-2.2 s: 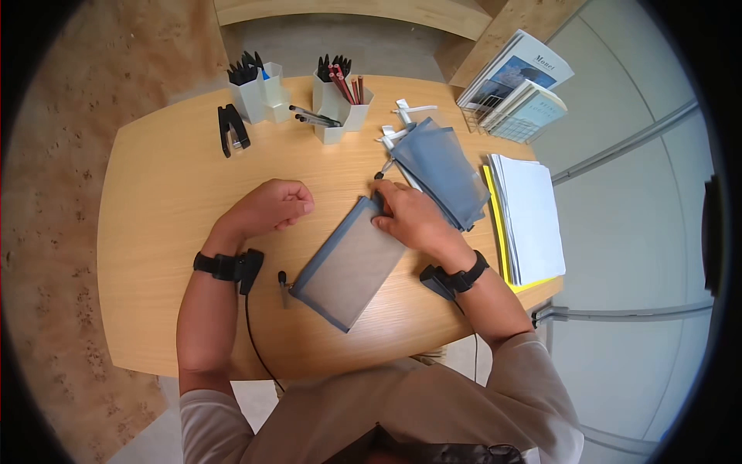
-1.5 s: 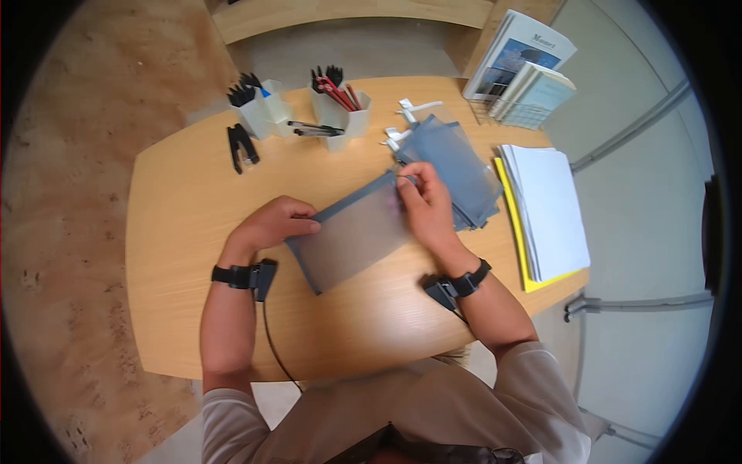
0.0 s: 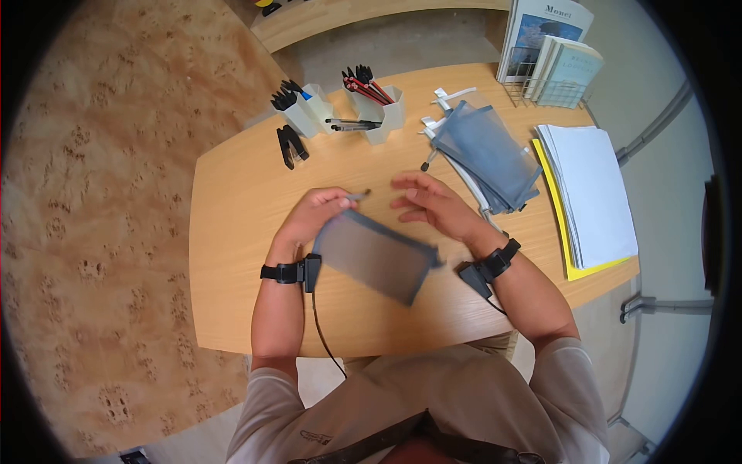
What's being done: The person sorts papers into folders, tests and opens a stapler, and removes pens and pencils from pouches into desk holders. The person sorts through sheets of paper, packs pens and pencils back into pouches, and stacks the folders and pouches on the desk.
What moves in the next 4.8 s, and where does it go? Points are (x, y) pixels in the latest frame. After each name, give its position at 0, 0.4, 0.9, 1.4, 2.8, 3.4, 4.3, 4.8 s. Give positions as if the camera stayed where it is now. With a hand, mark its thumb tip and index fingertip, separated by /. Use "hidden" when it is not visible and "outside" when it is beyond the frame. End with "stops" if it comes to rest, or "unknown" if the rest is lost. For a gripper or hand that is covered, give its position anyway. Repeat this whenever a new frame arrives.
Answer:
gray mesh zipper pouch: (374, 255) (390, 270) (396, 276) (376, 255) (329, 255) stops
gray mesh zipper pouch: (489, 153) (489, 153) (489, 153) (489, 153) (418, 195) (357, 271) (330, 233) (326, 233)
gray mesh zipper pouch: hidden hidden hidden hidden (483, 162) (483, 162) (483, 162) (477, 146)
left hand: (348, 198)/(355, 202) (382, 219)/(384, 213) (389, 220)/(386, 208) (348, 192)/(349, 196) (332, 187)/(331, 178) (359, 211)/(357, 206) (302, 184)/(301, 189) (304, 193)/(296, 193)
right hand: (404, 198)/(396, 193) (397, 219)/(385, 206) (395, 226)/(390, 214) (399, 220)/(394, 222) (455, 169)/(447, 157) (379, 213)/(379, 207) (418, 222)/(422, 226) (477, 167)/(479, 150)

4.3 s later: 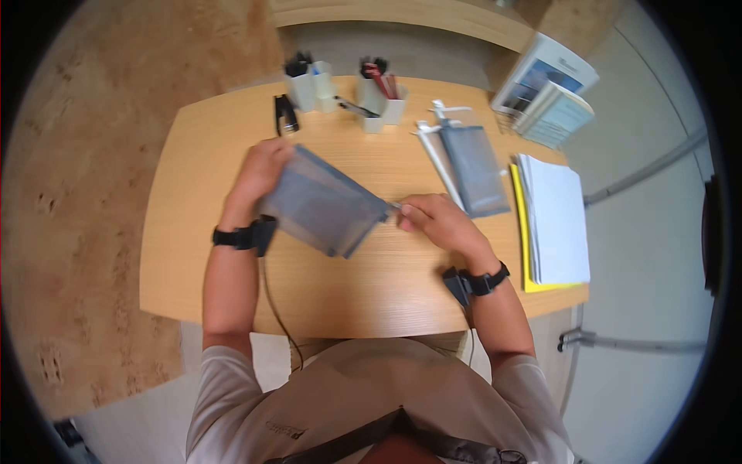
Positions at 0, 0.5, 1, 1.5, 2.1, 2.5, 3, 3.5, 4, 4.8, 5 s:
gray mesh zipper pouch: (325, 200) (317, 200) (274, 181) stops
gray mesh zipper pouch: (475, 169) (468, 156) (438, 186) (383, 175) (385, 264) (380, 255) (382, 261) (420, 198) (366, 219) (374, 241) (374, 241)
white mesh zipper pouch: (441, 166) (441, 166) (441, 166) (441, 166) (441, 166) (441, 166) (441, 166) (441, 166) (456, 164) (415, 216) (427, 216)
left hand: (292, 153)/(288, 158) (293, 161)/(284, 160) (351, 174)/(344, 164) (325, 146)/(324, 146) (396, 244)/(393, 216) (391, 231)/(391, 219) (385, 227)/(384, 216) (339, 159)/(336, 146) (330, 193)/(330, 178) (386, 201)/(396, 172) (382, 212)/(382, 199)
right hand: (403, 211)/(404, 216) (461, 175)/(465, 161) (470, 191)/(463, 178) (451, 189)/(452, 172) (403, 256)/(389, 187) (400, 240)/(425, 150) (395, 236)/(393, 221) (492, 171)/(490, 168) (466, 183)/(478, 170) (467, 215)/(457, 203) (477, 203)/(465, 186)

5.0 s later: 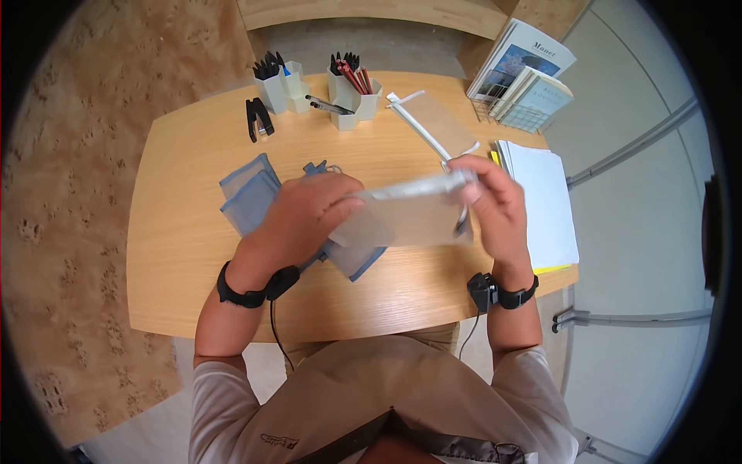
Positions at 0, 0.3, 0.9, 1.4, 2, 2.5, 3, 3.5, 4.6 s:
white mesh zipper pouch: (406, 211) (391, 206) (367, 246) (370, 241) (394, 179) (352, 215) stops
white mesh zipper pouch: (435, 125) (435, 125) (435, 125) (435, 125) (435, 125) (437, 126) (436, 134) (388, 202) (402, 202)
left hand: (360, 210)/(359, 197) (353, 197)/(347, 187) (377, 230)/(375, 214) (364, 216)/(361, 216) (318, 157)/(317, 149) (305, 196)/(303, 167) (296, 174)/(291, 146) (381, 245)/(392, 220) (303, 155)/(299, 160)
right hand: (456, 194)/(444, 177) (442, 191)/(438, 168) (391, 238)/(382, 224) (398, 223)/(397, 209) (478, 158)/(471, 152) (448, 179)/(461, 161) (465, 170)/(459, 171) (398, 255)/(389, 246) (495, 176)/(488, 165)

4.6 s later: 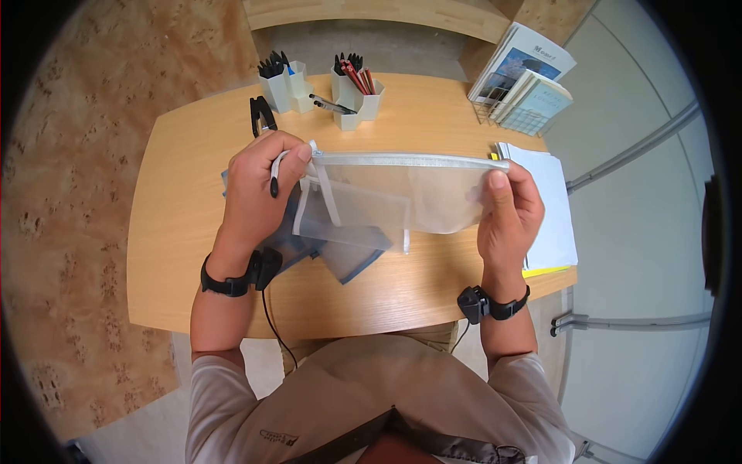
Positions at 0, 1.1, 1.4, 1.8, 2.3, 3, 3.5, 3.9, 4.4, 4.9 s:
gray mesh zipper pouch: (283, 244) (283, 244) (283, 244) (283, 244) (283, 244) (276, 236) (271, 218) (320, 235) hidden hidden
gray mesh zipper pouch: (257, 180) (257, 180) (257, 180) (257, 180) (257, 180) (270, 208) (274, 206) (313, 216) hidden hidden
gray mesh zipper pouch: (348, 246) (348, 246) (348, 246) (348, 246) (333, 226) (353, 209) (365, 212) (339, 222) hidden hidden
white mesh zipper pouch: (352, 217) (342, 234) (342, 229) (358, 263) (387, 211) (388, 212) (394, 210) (363, 222) (349, 213) (172, 173)
white mesh zipper pouch: (406, 193) (351, 226) (351, 220) (370, 257) (396, 208) (396, 210) (402, 207) (369, 219) (351, 210) (171, 169)
left hand: (309, 150)/(303, 156) (289, 211)/(290, 209) (309, 200)/(310, 185) (334, 233)/(343, 202) (306, 200)/(303, 172) (245, 201)/(237, 184) (239, 183)/(236, 173) (314, 182)/(318, 168) (321, 230)/(321, 195) (166, 188)/(165, 172)
right hand: (495, 174)/(488, 163) (404, 210)/(403, 202) (397, 221)/(399, 213) (372, 256)/(370, 242) (409, 196)/(398, 190) (401, 202)/(392, 188) (410, 197)/(395, 185) (375, 208)/(363, 188) (361, 205)/(365, 175) (368, 220)/(355, 216)

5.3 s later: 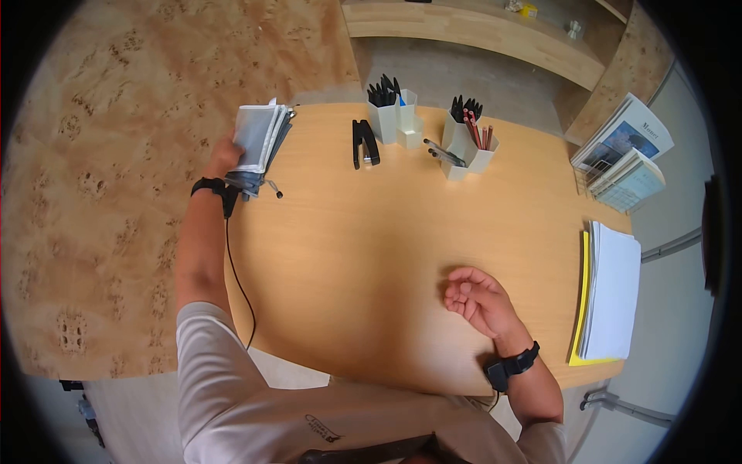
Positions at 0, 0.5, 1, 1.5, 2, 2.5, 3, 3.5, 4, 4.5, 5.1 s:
white mesh zipper pouch: (256, 142) (262, 144) (263, 145) (261, 131) (268, 139) (256, 143) (256, 138) (272, 135) (276, 126) (265, 141) (265, 141)
white mesh zipper pouch: (256, 138) (262, 140) (264, 142) (258, 127) (266, 137) (254, 140) (254, 136) (271, 132) (275, 122) (263, 138) (263, 138)
black stapler: (364, 143) (364, 143) (364, 143) (364, 143) (364, 143) (364, 143) (364, 143) (364, 143) (364, 143) (358, 147) (452, 290)
left hand: (241, 149)/(238, 128) (249, 157)/(241, 135) (267, 160)/(251, 157) (259, 135)/(260, 131) (267, 147)/(268, 143) (242, 155)/(238, 144) (247, 135)/(234, 124) (277, 154)/(260, 131) (286, 137)/(274, 123) (349, 166)/(339, 174) (447, 278)/(450, 264)
right hand: (465, 286)/(454, 276) (461, 291)/(450, 280) (457, 295)/(447, 284) (455, 295)/(446, 285) (456, 295)/(445, 286) (454, 296)/(445, 286) (454, 296)/(444, 288) (454, 297)/(443, 288) (453, 296)/(442, 289) (450, 297)/(440, 290) (459, 307)/(443, 296)

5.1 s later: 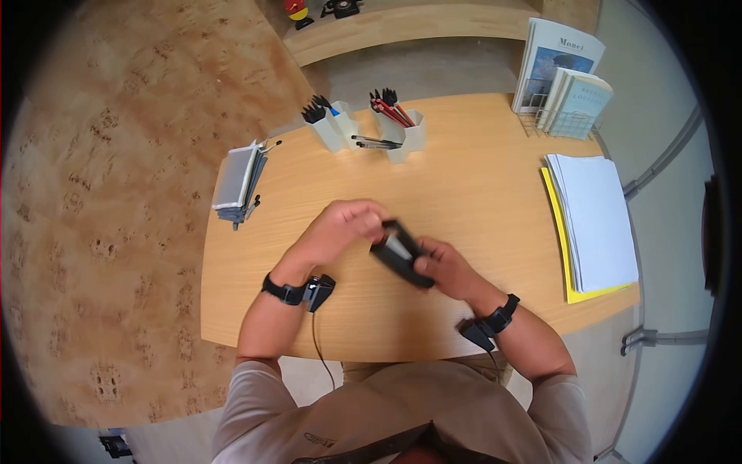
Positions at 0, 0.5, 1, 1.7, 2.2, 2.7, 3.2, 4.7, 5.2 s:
black stapler: (402, 254) (394, 227) (374, 227) (394, 233) (394, 233) (396, 234) (396, 234) (396, 239) (396, 243)
white paper sheets: (594, 223) (594, 223) (594, 223) (594, 223) (596, 207) (597, 211) (601, 213) (476, 213) (481, 214)
left hand: (386, 241)/(393, 231) (376, 207)/(399, 208) (348, 197)/(393, 208) (376, 204)/(407, 224) (378, 204)/(406, 223) (380, 206)/(408, 225) (381, 205)/(408, 223) (382, 211)/(412, 229) (390, 216)/(413, 238)
right hand: (411, 267)/(400, 263) (426, 232)/(414, 230) (428, 228)/(416, 232) (495, 208)/(490, 201) (567, 216)/(585, 205) (580, 208)/(584, 212) (589, 209)/(592, 215) (505, 249)/(493, 240) (516, 241)/(506, 238)

